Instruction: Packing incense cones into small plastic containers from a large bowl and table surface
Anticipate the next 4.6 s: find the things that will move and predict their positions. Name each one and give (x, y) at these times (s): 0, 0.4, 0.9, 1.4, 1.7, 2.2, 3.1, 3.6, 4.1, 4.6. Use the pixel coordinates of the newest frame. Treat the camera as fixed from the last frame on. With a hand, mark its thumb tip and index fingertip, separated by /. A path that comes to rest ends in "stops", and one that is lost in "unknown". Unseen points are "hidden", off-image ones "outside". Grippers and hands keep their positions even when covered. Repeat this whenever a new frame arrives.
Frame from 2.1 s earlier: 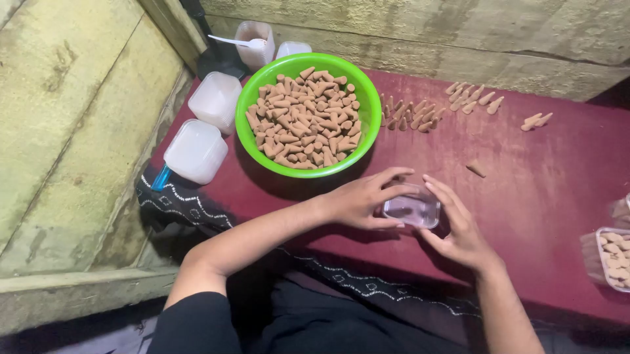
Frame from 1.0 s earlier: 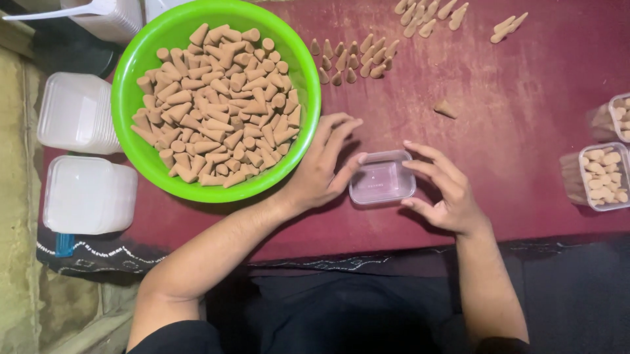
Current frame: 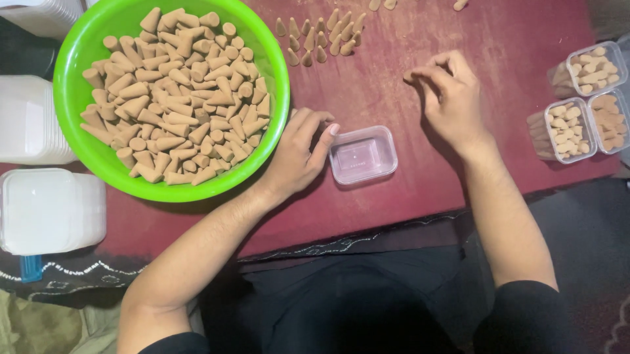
dark brown incense cone: (411, 78) (405, 82) (396, 87) stops
bunch of tan incense cones: (344, 35) (344, 35) (342, 39) (352, 44) (372, 85) (341, 151) (342, 156) (345, 150) (348, 148) (342, 150)
left hand: (334, 127)/(333, 125) (326, 123)/(328, 112) (324, 121)/(324, 107) (326, 122)/(324, 109) (327, 122)/(326, 109) (332, 121)/(328, 110) (344, 138)/(340, 123) (339, 135)/(344, 126) (340, 133)/(343, 130) (333, 126)/(341, 130)
right hand: (412, 76)/(413, 72) (380, 64)/(379, 23) (340, 62)/(331, 26) (346, 58)/(345, 40) (369, 100)/(363, 74) (343, 168)/(334, 155) (355, 155)/(343, 143) (367, 143)/(356, 139) (367, 140)/(367, 136) (363, 142)/(357, 138)

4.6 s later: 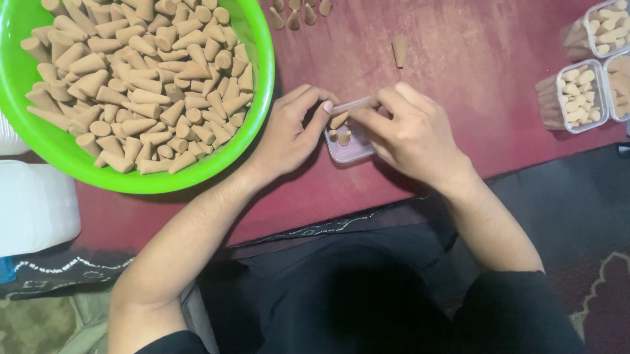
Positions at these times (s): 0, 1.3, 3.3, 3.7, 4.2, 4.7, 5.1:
bunch of tan incense cones: (341, 128) (341, 122) (349, 119) (337, 126) (339, 129) stops
left hand: (330, 102)/(340, 105) (326, 101)/(334, 108) (314, 92)/(322, 87) (311, 90)/(321, 85) (309, 90)/(319, 84) (312, 91)/(321, 85) (317, 92)/(322, 82)
right hand: (364, 118)/(357, 114) (366, 98)/(346, 95) unknown

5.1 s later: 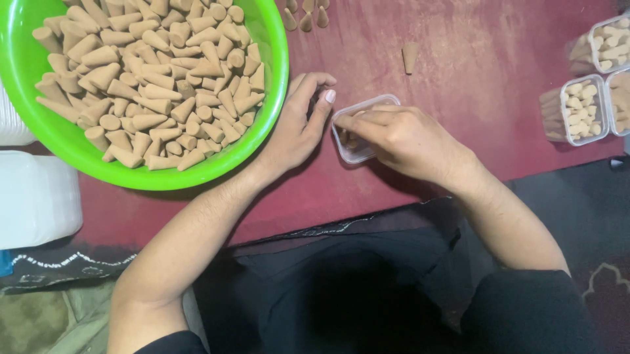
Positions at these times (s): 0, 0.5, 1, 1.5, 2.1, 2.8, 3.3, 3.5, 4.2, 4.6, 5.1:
bunch of tan incense cones: (348, 136) (354, 123) stops
small bunch of tan incense cones: (322, 6) (322, 6) (322, 6) (311, 3) (372, 43) (373, 128) (366, 125) (366, 125) (374, 124) stops
left hand: (330, 93)/(335, 84) (334, 94)/(337, 88) (324, 92)/(316, 76) (324, 91)/(313, 69) (331, 98)/(333, 87) stops
right hand: (368, 132)/(334, 122) (407, 87)/(400, 72) (365, 47)/(361, 19) (310, 25)/outside (357, 58)/(364, 35) (404, 136)/(382, 125) (392, 136)/(377, 128) (391, 133)/(380, 128) (404, 127)/(388, 118) (393, 124)/(384, 115) (392, 136)/(391, 119)

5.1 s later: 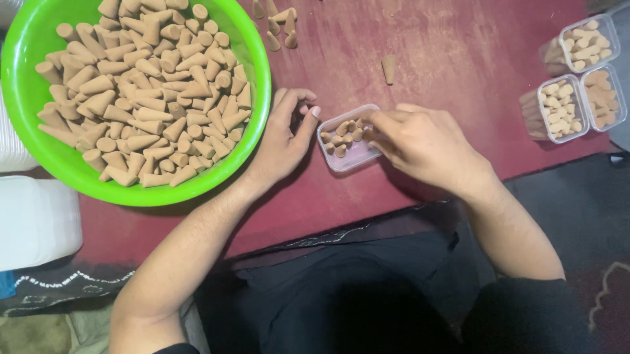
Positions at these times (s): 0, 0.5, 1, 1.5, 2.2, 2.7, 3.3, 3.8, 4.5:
dark brown incense cone: (389, 69) (389, 69) (389, 69) (389, 69) (406, 68) (406, 74) (407, 71) (409, 66) (411, 62)
handful of tan incense cones: (280, 24) (280, 24) (280, 24) (280, 24) (280, 24) (300, 33) (300, 21) (359, 63) (355, 66)
left hand: (317, 110)/(316, 99) (317, 110)/(315, 99) (317, 109)/(315, 98) (314, 107)/(310, 93) (307, 110)/(291, 84) (322, 37)/outside (315, 13)/(297, 23) (372, 63)/(361, 65) (371, 59)/(363, 58)
right hand: (375, 144)/(372, 128) (371, 142)/(374, 131) (375, 143)/(376, 128) (380, 140)/(377, 130) (408, 85)/(408, 65) (398, 79)/(395, 64) (403, 76)/(397, 66) (403, 73)/(402, 53) (405, 63)/(409, 57)

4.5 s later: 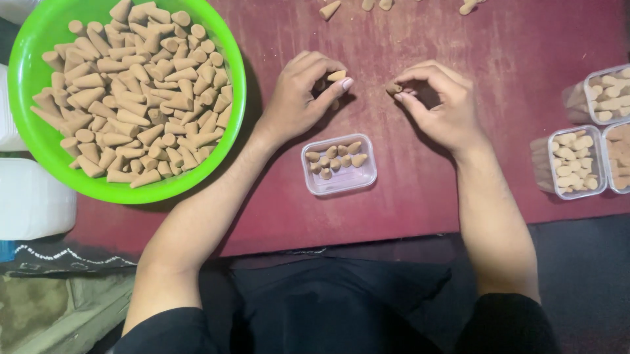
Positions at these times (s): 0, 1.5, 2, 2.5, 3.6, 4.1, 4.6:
handful of tan incense cones: (332, 87) (333, 85) (333, 87) (336, 87) (334, 93) (339, 99) (339, 99)
left hand: (348, 81)/(342, 79) (340, 73)/(343, 63) (336, 70)/(341, 62) (340, 74)/(341, 69) (336, 77)/(343, 71) (336, 78)/(342, 71) (341, 78)/(342, 74)

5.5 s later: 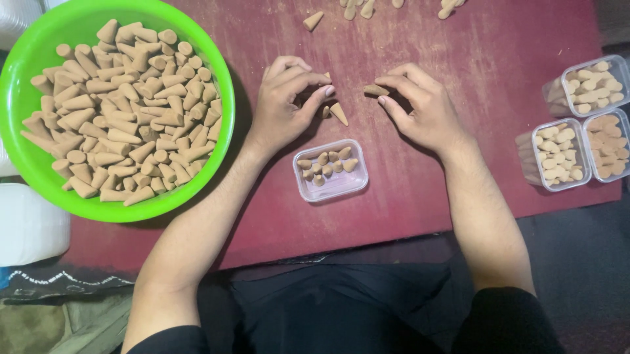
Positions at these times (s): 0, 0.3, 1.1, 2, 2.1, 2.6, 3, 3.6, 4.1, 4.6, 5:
dark brown incense cone: (376, 90) (377, 91) (379, 84) (385, 79) (385, 79) (385, 79) (387, 81) (389, 83) (388, 84) (394, 69) (391, 72)
right hand: (381, 96)/(377, 83) (380, 97)/(377, 82) (383, 92)/(378, 76) (387, 88)/(384, 72) (387, 87)/(384, 72) (388, 87)/(385, 74) (390, 86)/(387, 72) (388, 88)/(385, 74) (387, 88)/(385, 75) (390, 86)/(389, 70) (390, 85)/(388, 71)

